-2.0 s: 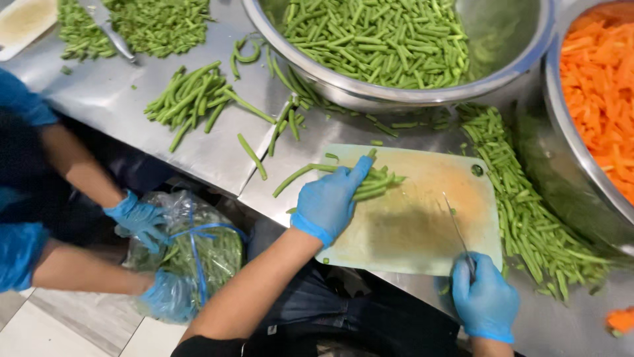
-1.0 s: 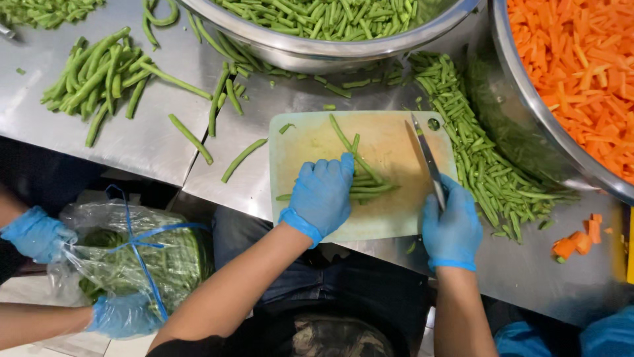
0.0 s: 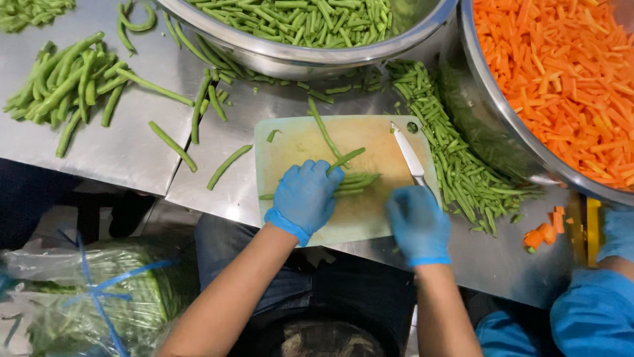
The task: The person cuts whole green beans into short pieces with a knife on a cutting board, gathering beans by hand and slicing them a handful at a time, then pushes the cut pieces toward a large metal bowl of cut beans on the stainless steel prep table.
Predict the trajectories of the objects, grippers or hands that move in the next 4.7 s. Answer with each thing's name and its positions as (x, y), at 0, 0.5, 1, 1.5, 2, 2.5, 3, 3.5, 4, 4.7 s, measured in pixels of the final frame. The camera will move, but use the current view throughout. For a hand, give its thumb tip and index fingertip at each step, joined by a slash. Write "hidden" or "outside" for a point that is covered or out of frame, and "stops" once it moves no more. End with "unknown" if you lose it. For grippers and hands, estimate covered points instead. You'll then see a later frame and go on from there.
handful of green beans: (342, 183) (338, 190) (334, 190) (332, 189) (332, 192) (331, 192) (322, 191) (318, 188) (321, 182) (331, 171)
left hand: (330, 195)/(336, 175) (333, 212)/(332, 172) (329, 209)/(323, 185) (321, 202)/(321, 185) (330, 211)/(323, 179) (333, 211)/(319, 167) (341, 209)/(325, 164) (339, 206)/(327, 164) (339, 203)/(325, 156) (364, 189)/(360, 139)
right hand: (395, 199)/(401, 192) (387, 181)/(390, 154) (383, 197)/(383, 166) (368, 176)/(357, 157) (360, 186)/(342, 170) (356, 181)/(352, 171) (347, 185)/(342, 152) (336, 165)/(342, 150) (343, 166)/(335, 162) (387, 151)/(379, 127)

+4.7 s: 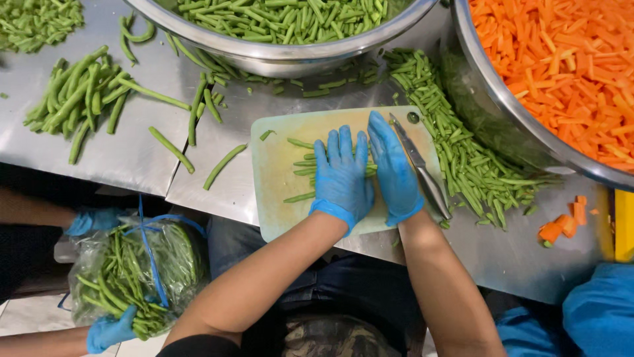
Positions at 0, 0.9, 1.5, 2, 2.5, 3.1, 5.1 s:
handful of green beans: (332, 167) (327, 169) (328, 169) (329, 166) (327, 162) (332, 159) (322, 138)
left hand: (367, 183)/(360, 133) (361, 202)/(349, 147) (361, 202)/(342, 148) (363, 191)/(349, 146) (362, 179)/(346, 138) (367, 179)/(349, 137) (364, 145)/(358, 130)
right hand: (389, 143)/(380, 119) (369, 180)/(368, 169) (370, 185)/(371, 173) (386, 144)/(371, 122) (395, 139)/(367, 113) (429, 200)/(437, 189) unknown

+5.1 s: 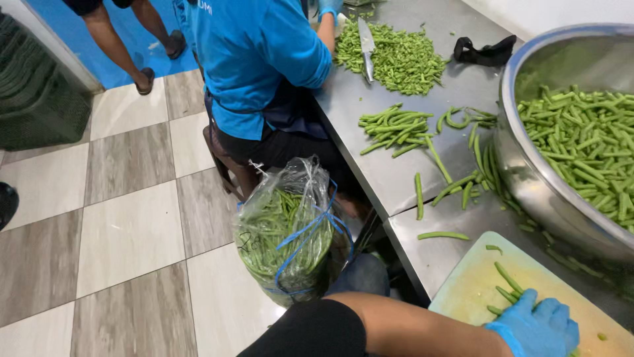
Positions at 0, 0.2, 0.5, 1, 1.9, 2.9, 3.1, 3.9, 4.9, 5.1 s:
handful of green beans: (517, 299) (538, 335) (532, 338) (525, 340) (521, 345) (530, 346) (533, 344) (522, 336) (525, 335) (528, 337)
left hand: (559, 349)/(564, 331) (533, 355)/(544, 298) (485, 332)/(494, 280) outside/(525, 307) outside/(519, 322) outside/(529, 318) outside/(531, 309) outside/(501, 289) outside/(498, 291) outside/(502, 294)

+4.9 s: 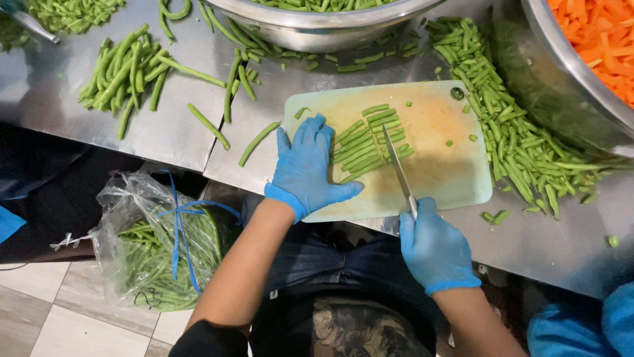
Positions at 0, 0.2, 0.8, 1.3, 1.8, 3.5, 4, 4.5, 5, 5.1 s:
steel kitchen knife: (402, 178) (372, 174) (363, 172) (357, 167) (362, 173) (450, 174) (455, 174) (459, 171) (464, 170) (465, 167)
handful of green beans: (363, 147) (365, 146) (368, 150) (371, 154) (372, 156) (384, 135) (384, 135) (384, 135) (390, 152) (393, 151)
left hand: (360, 189)/(328, 131) (362, 195)/(331, 131) (362, 188)/(335, 140) (365, 193)/(338, 147) (363, 194)/(339, 147) unknown
right hand: (403, 215)/(417, 210) (381, 212)/(397, 208) (373, 207)/(387, 203) (370, 202)/(385, 199) (377, 211)/(392, 207) (450, 204)/(459, 204) (457, 202)/(465, 199) (459, 196)/(468, 194) (461, 195)/(472, 191) (464, 192)/(472, 189)

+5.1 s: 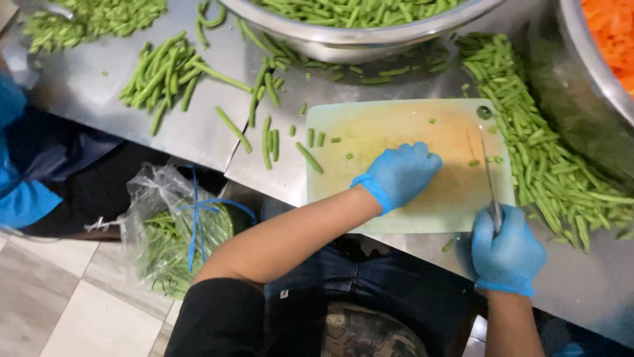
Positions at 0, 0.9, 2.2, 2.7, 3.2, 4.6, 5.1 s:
steel kitchen knife: (490, 186) (494, 176) (460, 206) (423, 211) (404, 212) (483, 190) (472, 192)
short green bean piece: (309, 158) (309, 158) (345, 167) (363, 184) (371, 198) hidden hidden
right hand: (487, 213)/(496, 210) (485, 206)/(499, 205) (457, 233)/(466, 226) (427, 241)/(438, 234) (410, 243)/(421, 236) (473, 220)/(489, 219) (469, 222)/(481, 218)

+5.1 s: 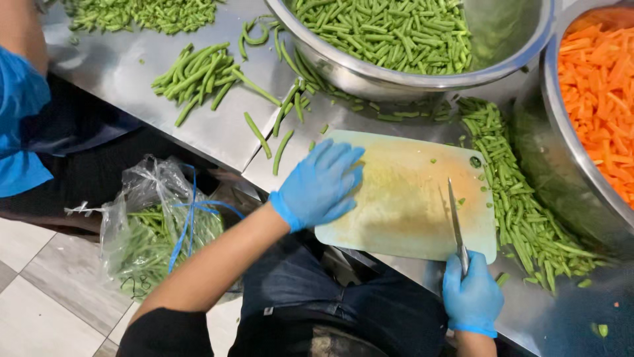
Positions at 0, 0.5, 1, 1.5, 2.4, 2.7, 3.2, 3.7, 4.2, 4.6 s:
steel kitchen knife: (458, 230) (458, 232) (454, 233) (452, 234) (455, 241) (435, 241) (422, 237) (420, 239) (450, 256) (388, 238)
straight whole green bean: (259, 135) (259, 135) (259, 135) (262, 122) (401, 214) (403, 215) (410, 224) (411, 225) (392, 221) (389, 222)
curved whole green bean: (281, 151) (281, 151) (281, 151) (281, 151) (404, 221) (407, 232) (410, 226) (412, 227) (397, 224) (393, 225)
left hand: (348, 199)/(355, 168) (339, 229)/(341, 178) (299, 158)/(290, 145) (265, 132)/(252, 128) (396, 227)/(390, 211) (401, 244)/(394, 227) (407, 237)/(404, 225) (408, 239)/(404, 228) (387, 245)/(383, 190) (378, 241)/(373, 216)
right hand: (453, 259)/(464, 257) (454, 257)/(464, 254) (452, 258)/(462, 256) (452, 261)/(461, 262) (454, 269)/(459, 263) (439, 270)/(444, 263) (427, 267)/(434, 262) (424, 276)/(437, 276) (452, 292)/(459, 294) (394, 273)/(404, 271)

